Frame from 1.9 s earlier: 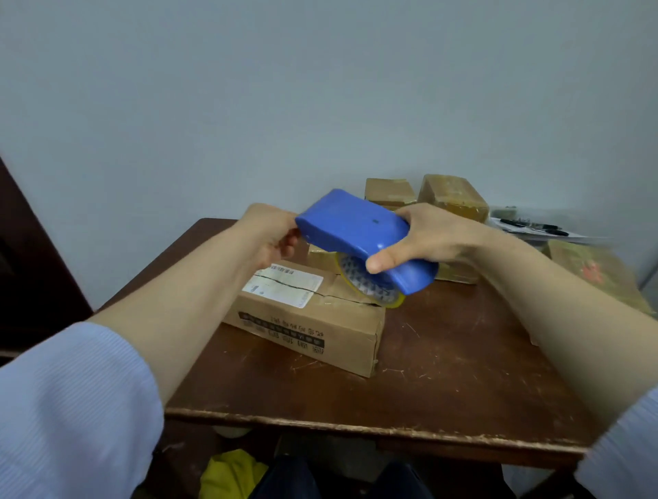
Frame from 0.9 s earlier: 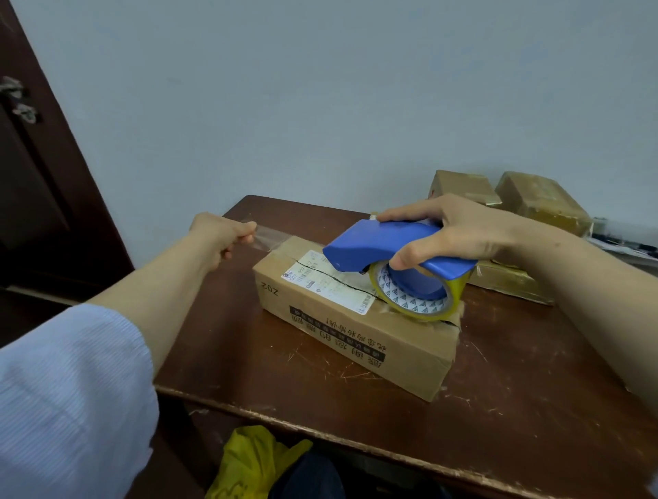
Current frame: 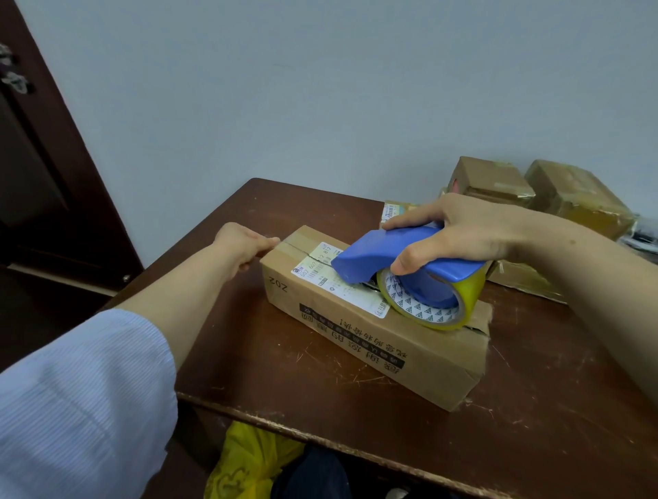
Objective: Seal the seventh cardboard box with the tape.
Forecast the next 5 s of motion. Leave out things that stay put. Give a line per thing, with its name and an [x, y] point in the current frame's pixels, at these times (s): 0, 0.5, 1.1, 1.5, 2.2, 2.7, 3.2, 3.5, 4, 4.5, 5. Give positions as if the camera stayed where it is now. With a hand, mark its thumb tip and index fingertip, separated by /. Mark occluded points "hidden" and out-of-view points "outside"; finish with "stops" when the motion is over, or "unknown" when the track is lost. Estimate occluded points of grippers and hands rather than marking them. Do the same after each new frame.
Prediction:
long cardboard box with white label: [372, 313] [372, 313] [374, 317] [373, 318] [375, 318] [370, 312] [371, 311] [373, 311] [375, 311] [367, 293] [368, 293]
blue tape dispenser with tape roll: [413, 272] [411, 274] [411, 276] [419, 278] [561, 324] [545, 326] [574, 344] outside outside [617, 391] outside
left hand: [279, 239]/[270, 245] [270, 262]/[259, 249] [312, 234]/[301, 219] [328, 249]/[317, 218] [341, 250]/[323, 221] [419, 282]/[412, 246] [420, 284]/[410, 248] [424, 284]/[411, 248] [472, 301]/[448, 258] [483, 308]/[464, 265] [478, 308]/[463, 265]
right hand: [386, 273]/[369, 232] [383, 270]/[367, 231] [379, 280]/[365, 233] [397, 283]/[371, 235] [541, 341]/[486, 275] [522, 335]/[473, 278] [573, 363]/[496, 287] outside/[604, 319] outside/[613, 346] [626, 420]/[562, 324] outside/[655, 364]

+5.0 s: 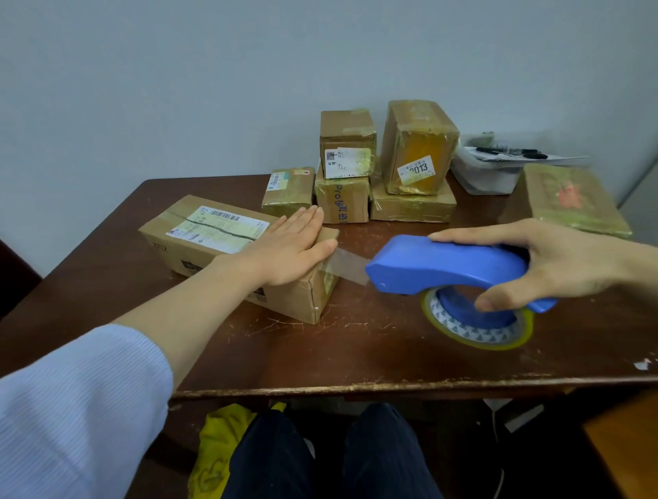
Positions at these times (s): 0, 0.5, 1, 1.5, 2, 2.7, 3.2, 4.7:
long cardboard box with white label: [242, 255] [238, 254] [229, 253] [227, 255] [227, 254] [221, 273] stops
blue tape dispenser with tape roll: [461, 281] [391, 267] [374, 267] [411, 243] [416, 255] stops
left hand: [332, 241]/[323, 208] [336, 247]/[319, 204] [334, 246]/[318, 204] [333, 266]/[315, 205] [311, 235]/[310, 208] [310, 241]/[321, 209] [261, 280]/[256, 230] [157, 248]/[138, 228]
right hand: [485, 311]/[422, 239] [375, 278]/[341, 245] [350, 285]/[344, 260] [390, 271]/[390, 226] [299, 244]/[327, 243] [316, 241]/[315, 215] [276, 252]/[271, 227] [304, 238]/[326, 212]

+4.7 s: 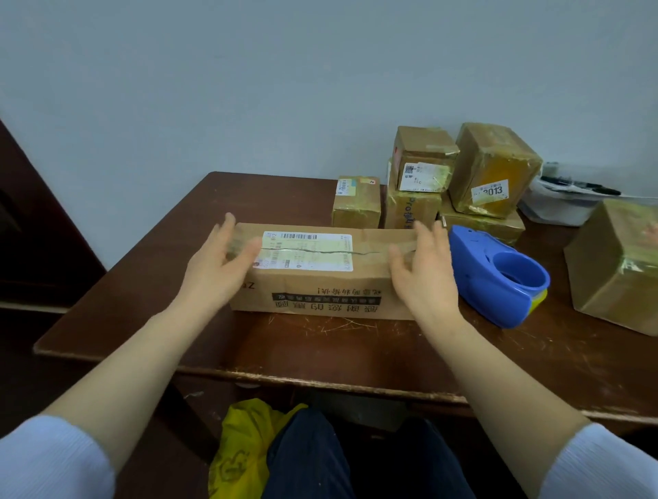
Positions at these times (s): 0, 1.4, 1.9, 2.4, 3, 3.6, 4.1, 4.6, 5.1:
long cardboard box with white label: [325, 268] [322, 268] [321, 269] [323, 271] [323, 277] [359, 279] stops
blue tape dispenser with tape roll: [498, 275] [498, 275] [498, 275] [483, 269] [502, 257] [534, 262] [540, 256] [530, 258] [525, 261]
left hand: [260, 237]/[237, 216] [226, 248]/[210, 241] [216, 236]/[235, 250] [399, 286]/[385, 223] [422, 253]/[391, 214] [489, 186]/[489, 210] [491, 195]/[487, 210] [459, 178]/[470, 196] [445, 214]/[451, 209]
right hand: [394, 246]/[413, 222] [409, 242]/[417, 236] [411, 237]/[398, 257] [468, 262]/[495, 230] [482, 273]/[524, 278] [586, 328]/[528, 272] [599, 312]/[533, 265] [590, 305]/[519, 266] [559, 299]/[509, 265]

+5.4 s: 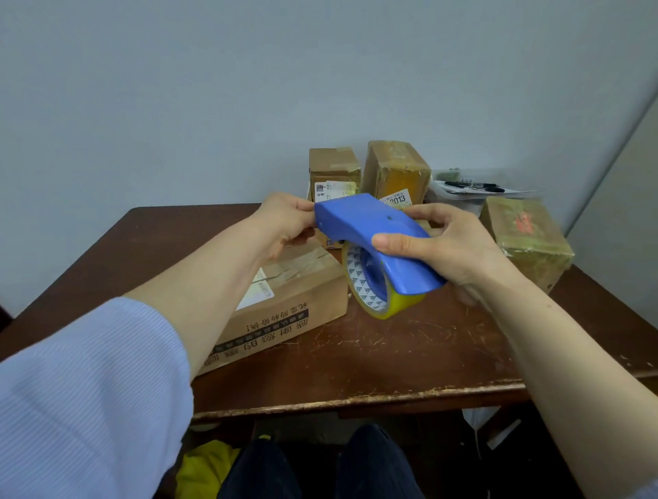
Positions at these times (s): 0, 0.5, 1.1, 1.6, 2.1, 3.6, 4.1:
long cardboard box with white label: [257, 303] [257, 303] [257, 303] [257, 303] [257, 303] [255, 309] [226, 304]
blue tape dispenser with tape roll: [380, 252] [393, 278] [386, 281] [395, 297] [395, 305] [382, 297] [363, 290]
left hand: [323, 221]/[329, 214] [323, 219]/[315, 218] [313, 226]/[308, 225] [318, 222]/[312, 222] [318, 224]/[315, 228] [319, 243]/[328, 224] [323, 284]/[305, 226]
right hand: [376, 243]/[392, 209] [389, 274]/[394, 229] [377, 281]/[387, 232] [389, 296]/[394, 245] [385, 303]/[393, 253] [373, 294]/[387, 254] [356, 319]/[370, 245]

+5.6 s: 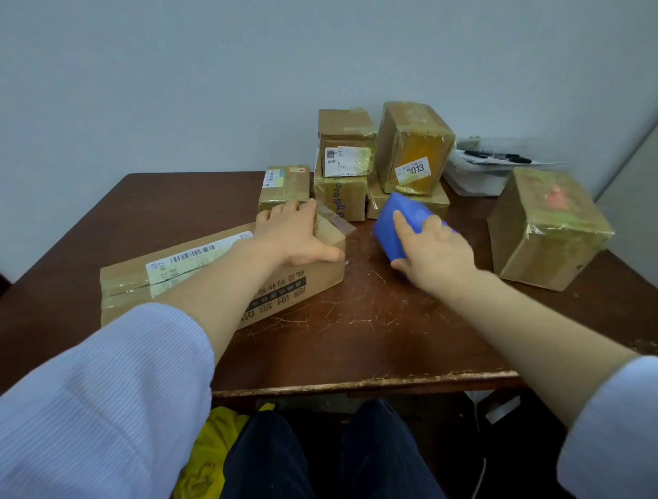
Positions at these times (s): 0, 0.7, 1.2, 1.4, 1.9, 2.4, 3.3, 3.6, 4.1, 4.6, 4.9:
long cardboard box with white label: [226, 273] [247, 312] [302, 335] [302, 337] [298, 335] [232, 170] [175, 150] [194, 162] [205, 160] [197, 143] [187, 135]
left hand: [344, 254]/[316, 197] [308, 227]/[288, 216] [286, 213]/[241, 228] [267, 219]/[245, 234] [248, 221]/[247, 239] [210, 45]/[227, 70] [216, 83]/[188, 50] [199, 71]/[209, 47] [206, 69]/[205, 65] [232, 88]/[244, 68] [233, 91]/[232, 64]
right hand: [390, 260]/[398, 209] [333, 237]/[338, 261] [286, 214]/[304, 231] [295, 213]/[306, 239] [308, 211]/[314, 236] [307, 41]/[300, 105] [262, 69]/[282, 88] [296, 77]/[285, 56] [262, 52]/[264, 70] [244, 79]/[244, 89] [275, 90]/[248, 63]

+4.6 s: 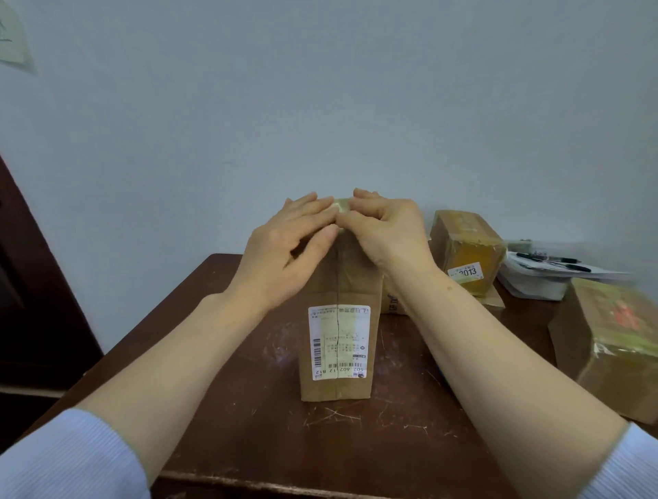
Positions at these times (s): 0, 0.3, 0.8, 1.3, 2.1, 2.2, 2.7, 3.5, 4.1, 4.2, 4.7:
long cardboard box with white label: [338, 301] [338, 300] [339, 300] [341, 299] [343, 300] [343, 300] [351, 318] [355, 336] [316, 321] [312, 342] [295, 356]
left hand: [332, 228]/[338, 209] [332, 230]/[331, 209] [328, 233]/[324, 209] [323, 238]/[325, 211] [320, 237]/[312, 200] [320, 233]/[312, 198] [304, 218]/[287, 194] [317, 213]/[324, 206] [233, 252]/[240, 273] [223, 273]/[234, 294] [326, 373]/[325, 323]
right hand: [338, 217]/[335, 221] [359, 225]/[340, 205] [353, 228]/[350, 209] [356, 238]/[351, 211] [357, 238]/[355, 213] [355, 233]/[357, 205] [363, 210]/[373, 188] [352, 197]/[354, 189] [321, 400]/[325, 285] [330, 391]/[314, 304] [407, 318]/[398, 305]

